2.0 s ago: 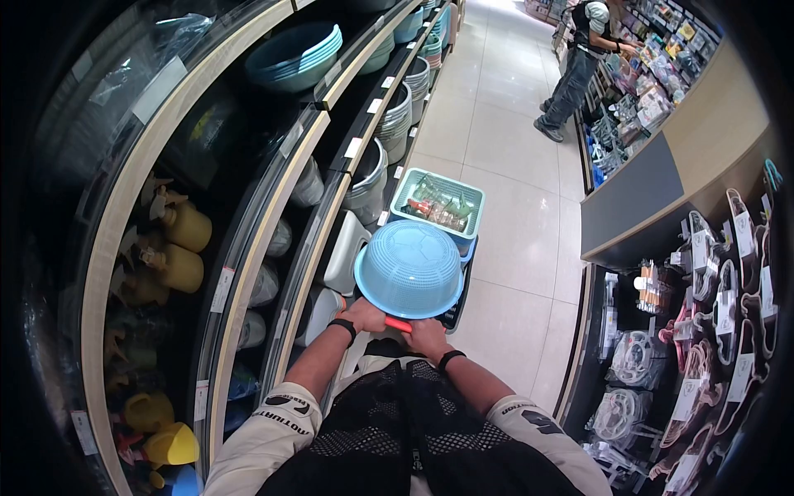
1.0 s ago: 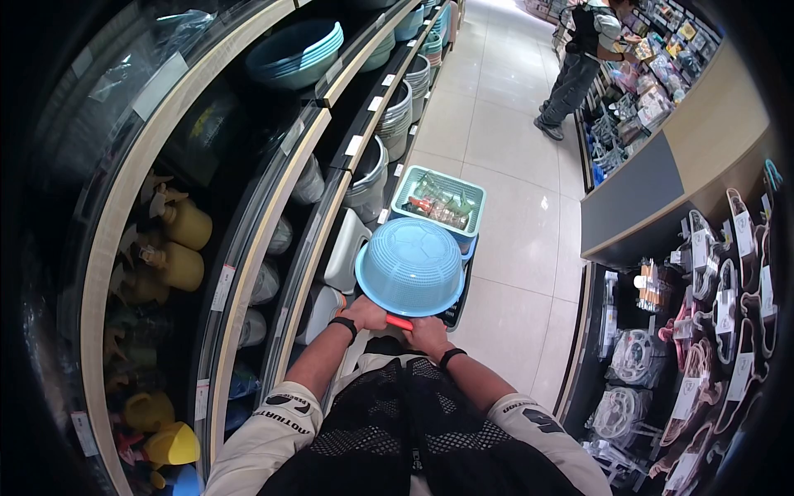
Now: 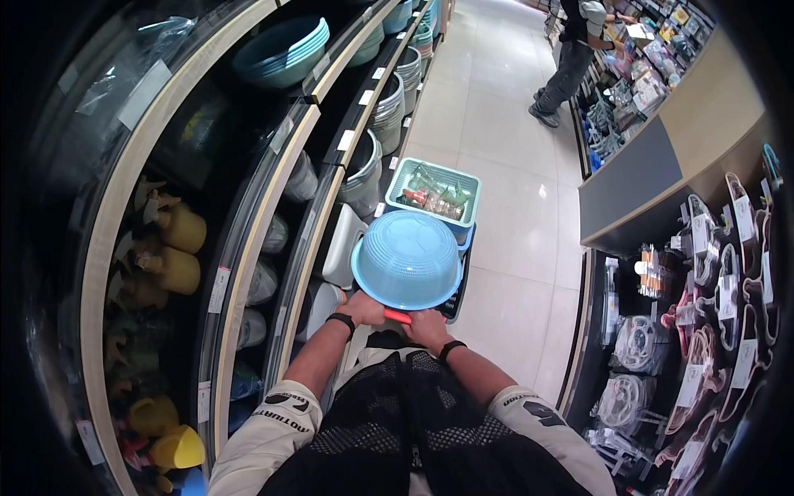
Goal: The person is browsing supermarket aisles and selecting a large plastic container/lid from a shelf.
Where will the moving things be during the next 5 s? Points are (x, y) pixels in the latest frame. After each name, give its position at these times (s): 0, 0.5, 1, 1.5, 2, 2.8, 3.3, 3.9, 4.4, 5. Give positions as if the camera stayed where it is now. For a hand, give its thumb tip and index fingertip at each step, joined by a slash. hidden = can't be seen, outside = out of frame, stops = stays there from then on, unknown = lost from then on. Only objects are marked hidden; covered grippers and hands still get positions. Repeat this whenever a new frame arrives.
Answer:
loaded shopping cart with red handle: (416, 244) (420, 249) (422, 249) (420, 247) (419, 247) (417, 236) (417, 220) (422, 208) (425, 197) (428, 183)
left hand: (384, 313)/(392, 302) (387, 311)/(390, 303) (384, 312)/(387, 305) (387, 312)/(389, 305) (387, 314)/(395, 303) (388, 302)/(395, 293) (396, 287)/(404, 276) (399, 275)/(410, 264) (406, 262)/(412, 255) (412, 246)/(420, 238)
right hand: (404, 324)/(409, 315) (405, 323)/(411, 315) (404, 322)/(410, 316) (405, 323)/(410, 314) (405, 323)/(409, 314) (407, 317)/(410, 304) (410, 301)/(415, 293) (420, 285)/(425, 276) (427, 268)/(431, 261) (431, 246)/(437, 241)

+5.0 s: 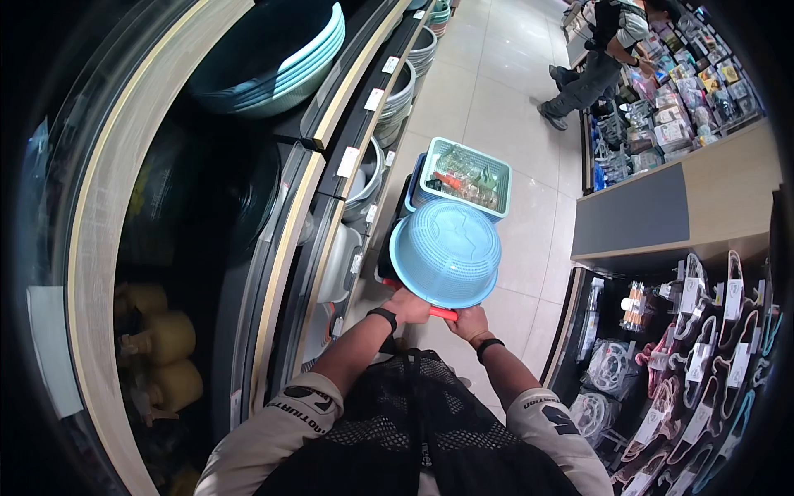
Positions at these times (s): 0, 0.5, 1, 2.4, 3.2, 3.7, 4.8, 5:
loaded shopping cart with red handle: (447, 236) (454, 222) (465, 201) (468, 175) (470, 159) (473, 149) (476, 131) (477, 127)
left hand: (423, 310)/(431, 298) (431, 294)/(434, 287) (447, 271)/(453, 259) (451, 241)/(457, 233) (457, 223)/(461, 216) (459, 210)/(460, 206) (464, 183)/(467, 179) (469, 177)/(474, 171)
right hand: (444, 313)/(450, 307) (453, 300)/(457, 292) (457, 277)/(463, 273) (468, 251)/(471, 243) (474, 233)/(479, 228) (476, 218)/(481, 213) (481, 197)/(486, 194) (481, 191)/(486, 188)

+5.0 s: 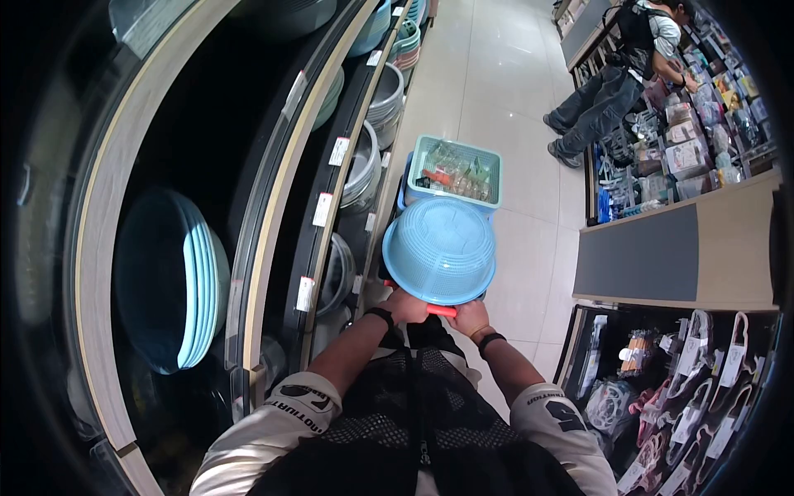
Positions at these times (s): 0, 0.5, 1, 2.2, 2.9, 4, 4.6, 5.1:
loaded shopping cart with red handle: (440, 233) (448, 211) (453, 191) (458, 166) (461, 142) (464, 105) (463, 92) (462, 84)
left hand: (427, 306)/(434, 294) (436, 283)/(437, 275) (443, 259)/(445, 251) (436, 232)/(441, 223) (450, 202)/(452, 194) (457, 155)/(456, 153) (458, 139)/(457, 140) (457, 131)/(457, 130)
right hand: (443, 313)/(451, 306) (449, 288)/(454, 281) (452, 266)/(456, 261) (458, 236)/(462, 230) (462, 210)/(468, 207) (472, 164)/(478, 163) (474, 145)/(480, 145) (475, 132)/(480, 131)

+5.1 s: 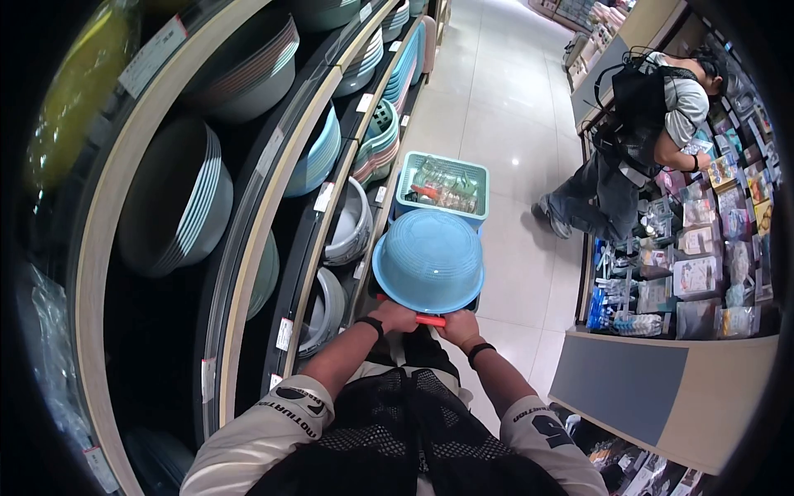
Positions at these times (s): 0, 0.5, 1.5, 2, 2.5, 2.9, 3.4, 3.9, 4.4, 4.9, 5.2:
loaded shopping cart with red handle: (431, 244) (433, 230) (437, 199) (438, 178) (441, 163) (443, 154) (445, 142) (448, 128) (453, 118) (459, 106) (462, 98)
left hand: (414, 320)/(416, 314) (419, 303)/(423, 295) (422, 267)/(424, 262) (423, 243)/(425, 238) (424, 223)/(427, 219) (427, 213)/(431, 210) (434, 196)/(437, 192) (437, 179)/(442, 173) (438, 163)/(444, 159) (444, 143)/(445, 142) (448, 132)/(451, 131)
right hand: (435, 323)/(443, 318) (435, 307)/(440, 302) (440, 274)/(444, 268) (441, 245)/(446, 241) (444, 225)/(450, 222) (448, 217)/(455, 217) (450, 202)/(457, 202) (452, 183)/(455, 181) (454, 171)/(456, 166) (457, 154)/(460, 150) (460, 142)/(463, 141)

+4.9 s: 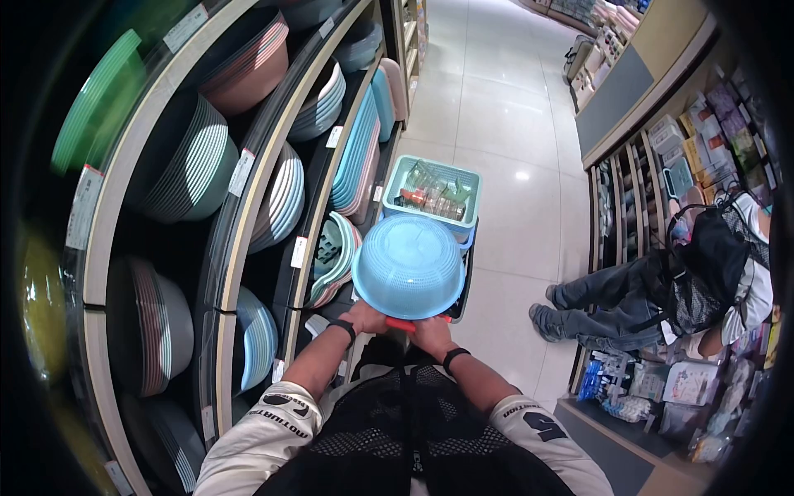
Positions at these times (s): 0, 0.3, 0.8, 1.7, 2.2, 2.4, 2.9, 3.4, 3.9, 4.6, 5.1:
loaded shopping cart with red handle: (416, 249) (421, 233) (429, 208) (434, 188) (442, 174) (446, 166) (449, 146) (452, 134) (454, 122) (456, 110) (456, 103)
left hand: (391, 321)/(395, 314) (398, 303)/(403, 295) (407, 276)/(414, 267) (412, 250)/(421, 243) (423, 239)/(429, 231) (428, 228)/(433, 220) (434, 203)/(437, 198) (437, 188)/(440, 185) (440, 168)/(443, 165) (445, 154)/(448, 152) (445, 146)/(445, 147)
right hand: (409, 331)/(414, 321) (413, 314)/(418, 307) (423, 287)/(430, 281) (433, 262)/(441, 259) (442, 245)/(449, 241) (445, 234)/(453, 232) (450, 207)/(456, 205) (454, 189)/(460, 187) (455, 175)/(460, 174) (458, 160)/(464, 160) (460, 148)/(467, 149)

